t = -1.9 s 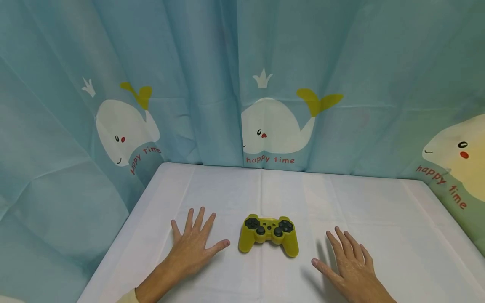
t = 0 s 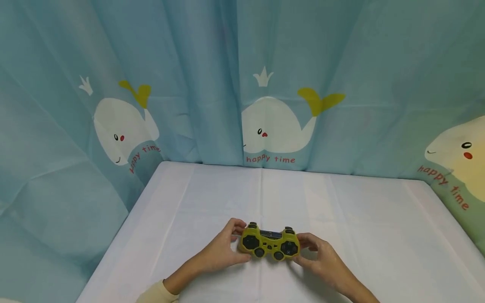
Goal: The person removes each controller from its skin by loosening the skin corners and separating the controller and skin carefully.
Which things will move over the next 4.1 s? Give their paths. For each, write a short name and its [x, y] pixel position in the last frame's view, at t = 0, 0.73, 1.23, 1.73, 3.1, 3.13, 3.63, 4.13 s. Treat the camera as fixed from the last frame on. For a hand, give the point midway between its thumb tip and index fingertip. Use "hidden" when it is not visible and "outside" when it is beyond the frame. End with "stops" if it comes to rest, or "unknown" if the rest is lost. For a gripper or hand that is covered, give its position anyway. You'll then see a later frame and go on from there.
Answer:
black game controller in yellow-green skin: [270, 242] [271, 253] stops
left hand: [250, 240] [266, 256] stops
right hand: [292, 250] [281, 238] [282, 243] [282, 244] [289, 235] [290, 235] [296, 243] [295, 243]

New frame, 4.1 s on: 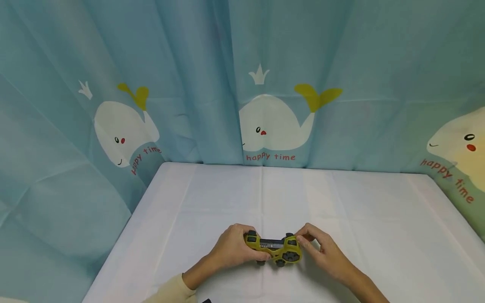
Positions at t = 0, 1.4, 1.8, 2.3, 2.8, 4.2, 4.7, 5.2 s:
right hand: [295, 240] [292, 239] [285, 239] [285, 249] [283, 247] [288, 254] [298, 256] [301, 249]

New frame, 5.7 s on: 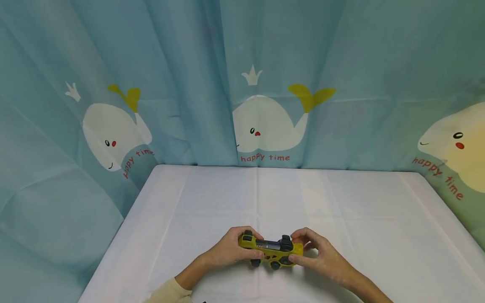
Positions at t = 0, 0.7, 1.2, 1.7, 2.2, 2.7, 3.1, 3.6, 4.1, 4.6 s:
black game controller in yellow-green skin: [268, 248] [268, 242] [267, 241] stops
left hand: [264, 248] [265, 245] [261, 245] [264, 233] [258, 227] [257, 229] [254, 226] [248, 226] [244, 230] [252, 228]
right hand: [291, 249] [273, 242] [265, 243] stops

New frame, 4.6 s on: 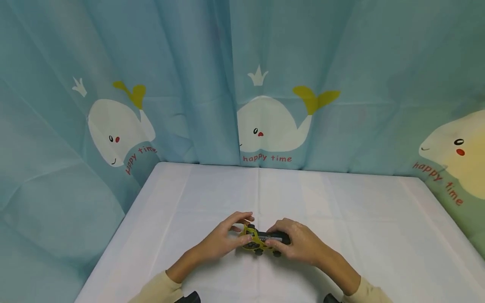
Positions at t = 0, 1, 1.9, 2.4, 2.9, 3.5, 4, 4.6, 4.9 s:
black game controller in yellow-green skin: [266, 239] [268, 236] [269, 232] [267, 231] [268, 229] [268, 231] [266, 236] stops
left hand: [254, 228] [261, 232] [258, 231] [257, 227] [255, 224] [246, 228] [244, 226] stops
right hand: [266, 240] [270, 236] [272, 233] [272, 231] [273, 230] [272, 232] [271, 238] stops

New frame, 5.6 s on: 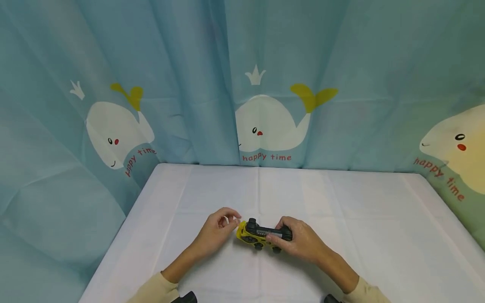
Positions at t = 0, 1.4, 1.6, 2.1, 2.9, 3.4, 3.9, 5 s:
left hand: [241, 224] [240, 230] [236, 232] [239, 232] [249, 233] [247, 237] [243, 239] [240, 236]

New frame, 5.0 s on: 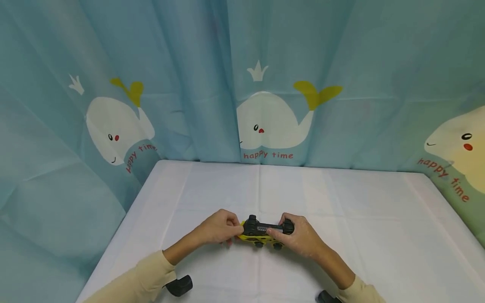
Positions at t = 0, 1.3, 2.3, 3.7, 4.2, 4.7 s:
left hand: [240, 234] [247, 215] [272, 231] [271, 229] stops
right hand: [274, 233] [275, 227] [301, 237] [298, 240] [299, 240] [303, 227]

